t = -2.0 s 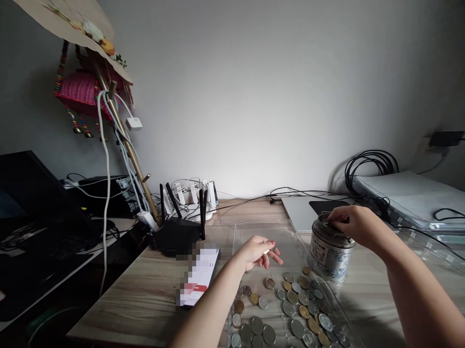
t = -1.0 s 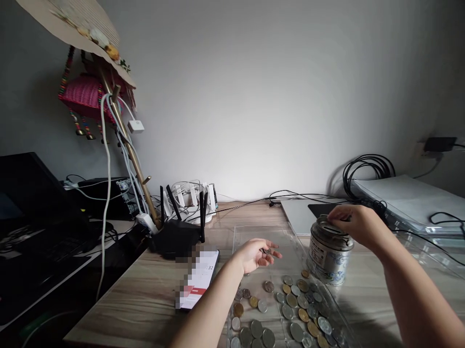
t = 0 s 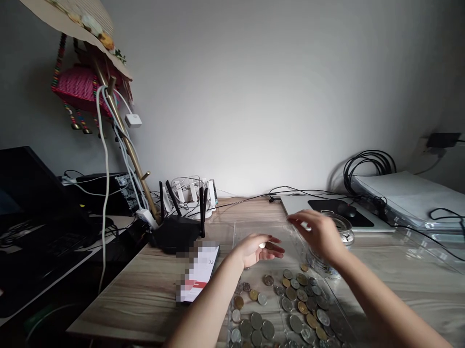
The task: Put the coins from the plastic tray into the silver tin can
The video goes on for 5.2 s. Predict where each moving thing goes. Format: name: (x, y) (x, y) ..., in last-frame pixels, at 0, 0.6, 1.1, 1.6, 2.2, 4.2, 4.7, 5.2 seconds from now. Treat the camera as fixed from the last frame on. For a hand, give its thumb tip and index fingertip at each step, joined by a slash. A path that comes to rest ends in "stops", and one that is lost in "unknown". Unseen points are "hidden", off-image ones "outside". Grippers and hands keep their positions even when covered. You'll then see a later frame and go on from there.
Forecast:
left hand: (272, 237)/(280, 243) (266, 230)/(277, 237) (267, 229)/(277, 241) (268, 230)/(280, 239) (258, 220)/(277, 228) (299, 343)/(295, 342) outside/(307, 335) outside
right hand: (295, 222)/(290, 220) (313, 216)/(310, 217) (279, 244)/(276, 245) (328, 221)/(330, 224) (270, 250)/(268, 249) outside/(314, 320) outside outside

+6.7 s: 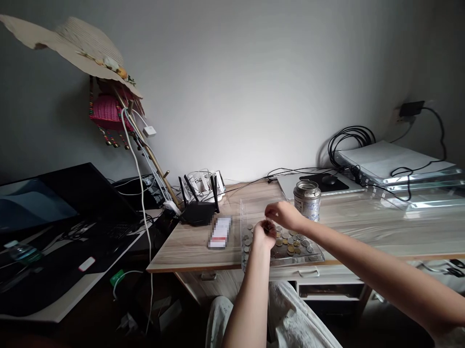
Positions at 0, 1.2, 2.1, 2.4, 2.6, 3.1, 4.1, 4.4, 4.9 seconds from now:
handful of mixed coins: (268, 228) (275, 232) (271, 231) (271, 230) (273, 230) (274, 229) (275, 230) (270, 220) (265, 204)
left hand: (268, 221)/(265, 221) (272, 213)/(274, 225) (265, 216)/(267, 225) (265, 217)/(268, 226) (269, 221)/(271, 223) (267, 221)/(273, 220) (275, 225)/(278, 219) (266, 208)/(277, 209) (262, 193)/(272, 195)
right hand: (272, 213)/(268, 214) (293, 185)/(295, 186) (280, 225)/(277, 224) (275, 225)/(274, 228) (296, 186)/(298, 187) (286, 203)/(285, 203) (302, 185)/(301, 185) (276, 216)/(274, 217) (299, 181)/(299, 182)

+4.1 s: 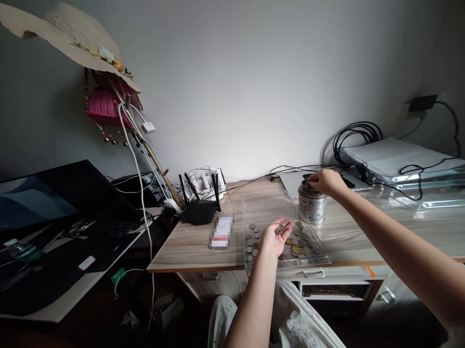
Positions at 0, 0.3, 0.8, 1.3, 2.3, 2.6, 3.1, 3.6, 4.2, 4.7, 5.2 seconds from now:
handful of mixed coins: (280, 230) (274, 219) (268, 203) (264, 201) (263, 206) hidden hidden hidden hidden hidden hidden
left hand: (280, 225)/(283, 219) (270, 207)/(282, 208) (265, 192)/(276, 194) (260, 191)/(272, 193) (259, 192)/(272, 195) (255, 187)/(272, 189) (259, 192)/(268, 194) (263, 214)/(266, 214) (252, 235)/(256, 232) (253, 234)/(255, 228) (252, 232)/(254, 229)
right hand: (308, 183)/(307, 183) (281, 216)/(279, 216) (304, 179)/(305, 180) (274, 199)/(270, 196) (305, 179)/(304, 179) (267, 210)/(262, 207) (309, 180)/(313, 182) (293, 183)/(292, 182) (286, 230)/(282, 228) (309, 181)/(308, 182) (273, 228)/(271, 225)

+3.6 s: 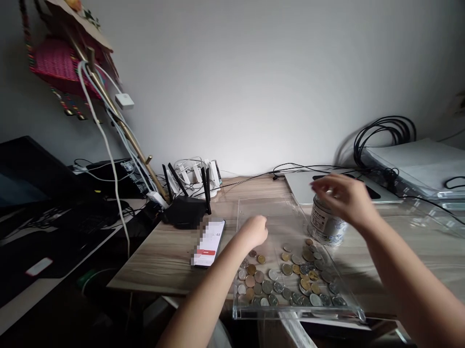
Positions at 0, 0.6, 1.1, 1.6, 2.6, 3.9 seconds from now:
left hand: (264, 228)/(267, 228) (248, 255)/(253, 250) (249, 255)/(252, 245) (248, 252)/(251, 247) (338, 193)/(341, 195) (271, 320)/(281, 293)
right hand: (314, 193)/(311, 191) (294, 254)/(289, 250) (336, 193)/(333, 193) (279, 255)/(274, 248) unknown

